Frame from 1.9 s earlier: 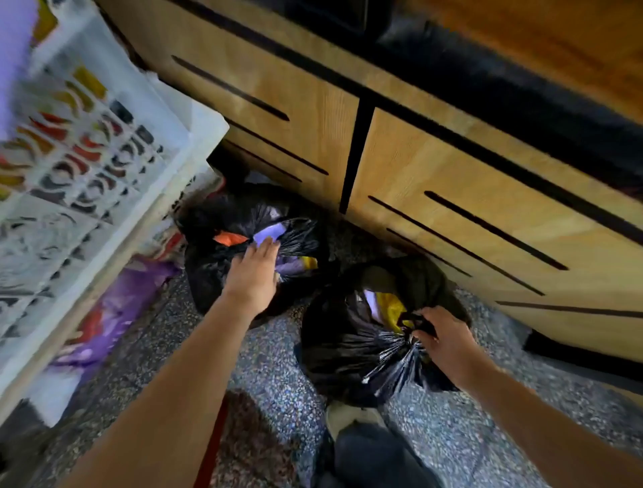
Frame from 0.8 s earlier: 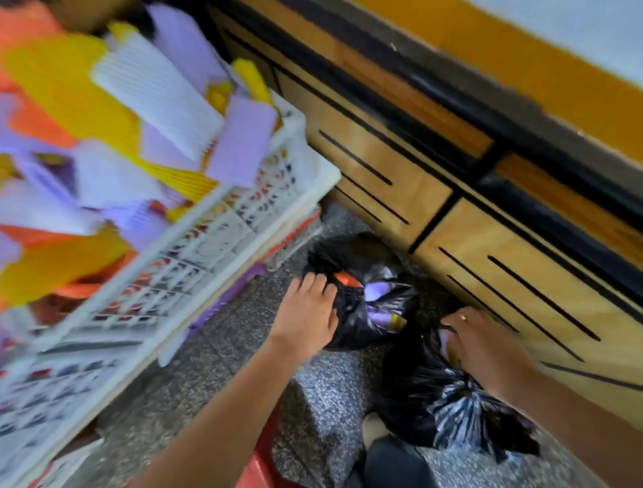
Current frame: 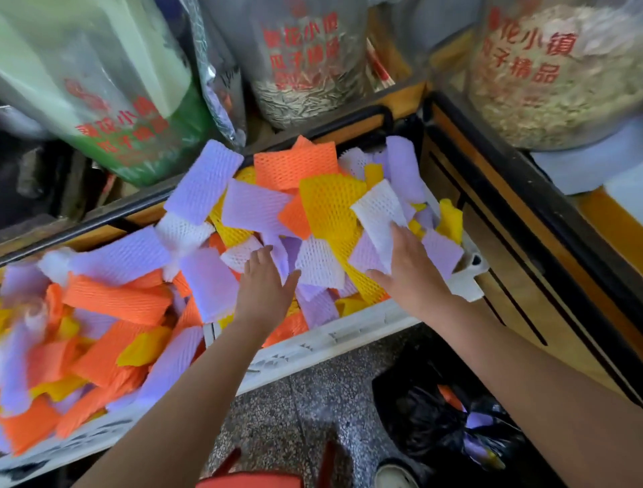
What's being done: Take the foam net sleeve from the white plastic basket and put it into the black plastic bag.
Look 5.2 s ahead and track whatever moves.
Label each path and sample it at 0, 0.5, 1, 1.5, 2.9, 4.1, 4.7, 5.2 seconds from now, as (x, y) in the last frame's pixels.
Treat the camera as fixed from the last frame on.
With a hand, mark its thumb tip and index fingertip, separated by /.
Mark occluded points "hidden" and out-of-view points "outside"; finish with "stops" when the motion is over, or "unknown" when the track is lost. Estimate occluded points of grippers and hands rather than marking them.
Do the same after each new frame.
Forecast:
bunch of purple, white and yellow foam sleeves: (327, 221) (319, 231) (289, 225) (263, 226) (274, 284) (301, 362) outside outside
left hand: (295, 266)/(267, 245) (271, 273)/(254, 260) (268, 275)/(243, 246) (201, 249)/(196, 255) (267, 288)/(255, 286) (292, 364)/(266, 360) outside unknown
right hand: (363, 266)/(390, 217) (372, 245)/(374, 217) (316, 243)/(319, 217) (305, 228)/(306, 211) (280, 300)/(282, 287) (389, 313)/(405, 300) unknown

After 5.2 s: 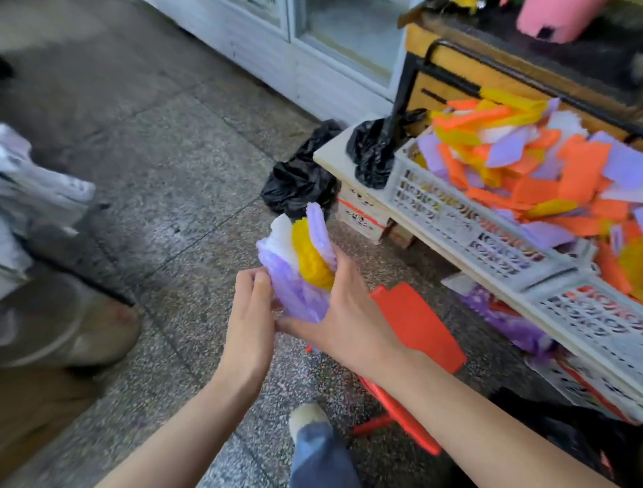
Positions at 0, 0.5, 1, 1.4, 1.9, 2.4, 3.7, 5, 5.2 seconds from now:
bunch of purple, white and yellow foam sleeves: (299, 264) (297, 200) (286, 161) (282, 130) (301, 186) (306, 201) (290, 174) (286, 73) (304, 69)
open black plastic bag: (296, 188) (296, 188) (296, 188) (296, 188) (296, 188) (296, 188) (287, 140) (248, 50) (262, 59)
left hand: (269, 272)/(280, 271) (268, 199)/(256, 175) (274, 131)/(270, 134) (264, 119)/(264, 114) (272, 159)/(276, 159) (283, 182)/(284, 174) (273, 121)/(271, 123) (257, 14)/(261, 13) (264, 19)/(269, 21)
right hand: (272, 322)/(325, 246) (287, 199)/(313, 181) (273, 145)/(295, 135) (270, 120)/(288, 108) (294, 174)/(312, 177) (298, 189)/(307, 195) (283, 162)/(300, 162) (284, 49)/(292, 71) (299, 49)/(303, 70)

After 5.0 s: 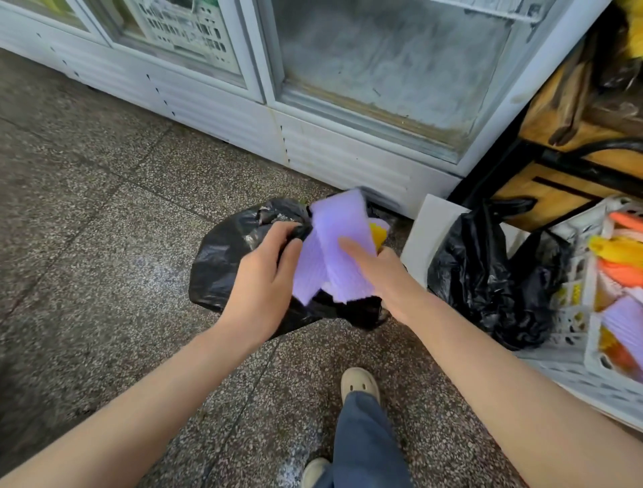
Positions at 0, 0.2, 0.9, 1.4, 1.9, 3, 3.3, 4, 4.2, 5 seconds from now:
bunch of purple, white and yellow foam sleeves: (340, 250) (375, 241) (550, 316) outside outside outside stops
open black plastic bag: (276, 264) (310, 276) (510, 320) outside outside outside outside outside outside outside
left hand: (300, 241)/(311, 237) (330, 263)/(337, 253) outside/(632, 334) unknown
right hand: (342, 239)/(353, 251) (378, 238)/(380, 252) (626, 391)/outside outside unknown

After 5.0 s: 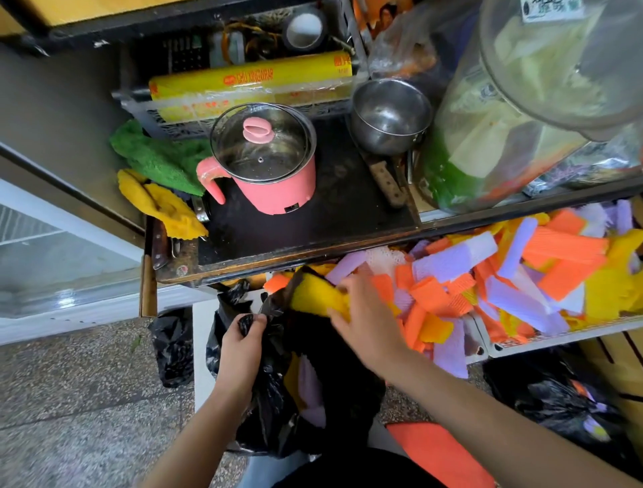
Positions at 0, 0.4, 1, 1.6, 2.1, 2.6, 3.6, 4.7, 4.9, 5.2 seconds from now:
open black plastic bag: (311, 372) (309, 379) (319, 373) (311, 380) (275, 434) (260, 486) outside (285, 451) (281, 458) (279, 466)
yellow foam sleeves: (320, 297) (324, 345) (324, 345) (324, 345) hidden hidden hidden hidden hidden hidden
bunch of orange and purple foam sleeves: (437, 294) (437, 294) (434, 294) (378, 277) (293, 359) (284, 430) stops
stack of purple, white and yellow foam sleeves: hidden hidden hidden hidden (370, 324) (370, 324) (370, 324) (370, 324) (342, 334) (358, 332)
left hand: (262, 314)/(269, 320) (261, 314)/(269, 320) (269, 315)/(277, 321) (264, 309)/(268, 315) (258, 399)/(258, 416) (180, 487)/outside outside/(227, 471) (266, 419)/(264, 416) (257, 433)/(250, 432) (251, 451)/(234, 447)
right hand: (331, 316)/(334, 295) (366, 321)/(372, 293) (422, 292)/(417, 255) (382, 294)/(402, 268) (278, 375)/(299, 365) (338, 440)/(380, 401) outside/(222, 486) (338, 315)/(335, 294) (346, 333)/(348, 321) (362, 332)/(365, 319)

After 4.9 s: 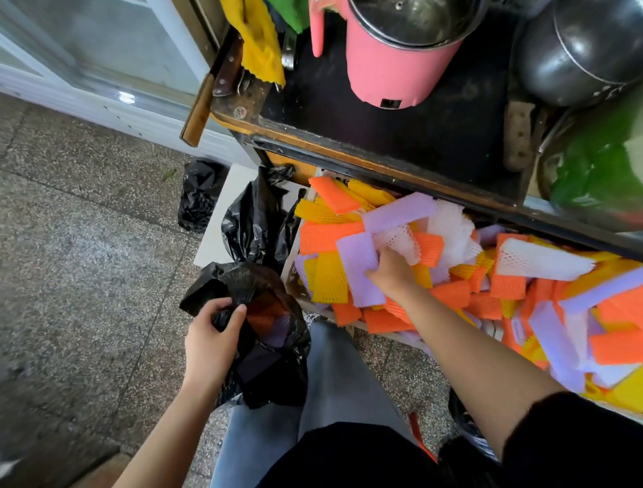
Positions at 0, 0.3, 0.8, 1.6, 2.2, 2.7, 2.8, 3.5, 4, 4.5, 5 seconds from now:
open black plastic bag: (253, 337) (246, 344) (192, 388) (168, 394) (214, 366) (226, 375) (230, 379) (254, 387) (281, 380) (268, 411) (252, 368)
stack of purple, white and yellow foam sleeves: (360, 268) (379, 274) (297, 311) (228, 344) (266, 317) (310, 320) (308, 332) (317, 342) (332, 334) (278, 337) (274, 313)
left hand: (242, 305)/(236, 300) (230, 316)/(216, 304) (188, 350)/(192, 344) (205, 350)/(202, 351) (252, 317)/(250, 317) (266, 327)/(279, 314) (273, 336)/(278, 321) (293, 342)/(287, 336) (312, 337)/(304, 332) (246, 363)/(263, 352) (242, 370)/(227, 355)
right hand: (367, 269)/(374, 259) (385, 277)/(395, 266) (294, 331)/(302, 310) (316, 302)/(307, 258) (297, 266)/(301, 244) (283, 304)/(278, 303) (277, 316)/(274, 313) (391, 270)/(373, 244) (344, 298)/(345, 280) (259, 401)/(267, 327) (266, 351)/(266, 318)

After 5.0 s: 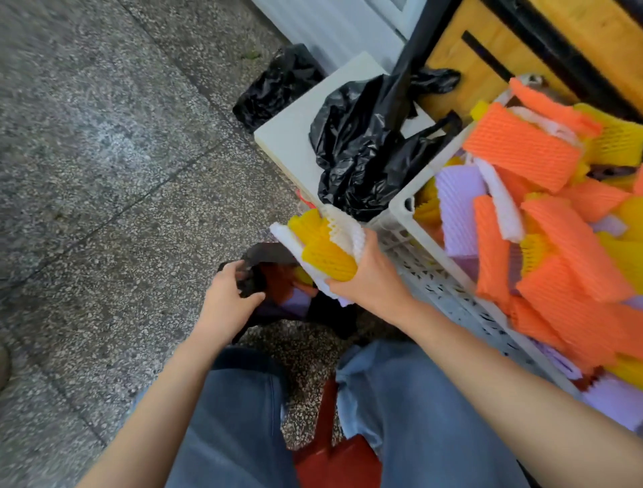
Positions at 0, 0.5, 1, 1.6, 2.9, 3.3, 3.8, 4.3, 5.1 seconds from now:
open black plastic bag: (286, 294) (251, 291) (259, 290) (273, 343) (239, 329) (275, 413) stops
stack of purple, white and yellow foam sleeves: (323, 250) (264, 302) (274, 236) (306, 296) (257, 332) stops
bunch of orange and yellow foam sleeves: hidden hidden hidden hidden hidden (569, 286) (569, 286) outside (463, 288)
left hand: (261, 293)/(247, 262) (219, 257)/(220, 274) (225, 257)/(231, 269) (251, 296)/(259, 307) (216, 276)/(218, 274) (293, 285)/(294, 273) (480, 276)/(521, 245) (615, 222)/(574, 228) (465, 276)/(451, 241)
right hand: (325, 278)/(348, 232) (287, 317)/(282, 269) (283, 248)/(305, 210) (315, 291)/(330, 253) (279, 294)/(271, 271) (451, 328)/(449, 301) (549, 290)/(637, 244) outside (515, 289)/(546, 246)

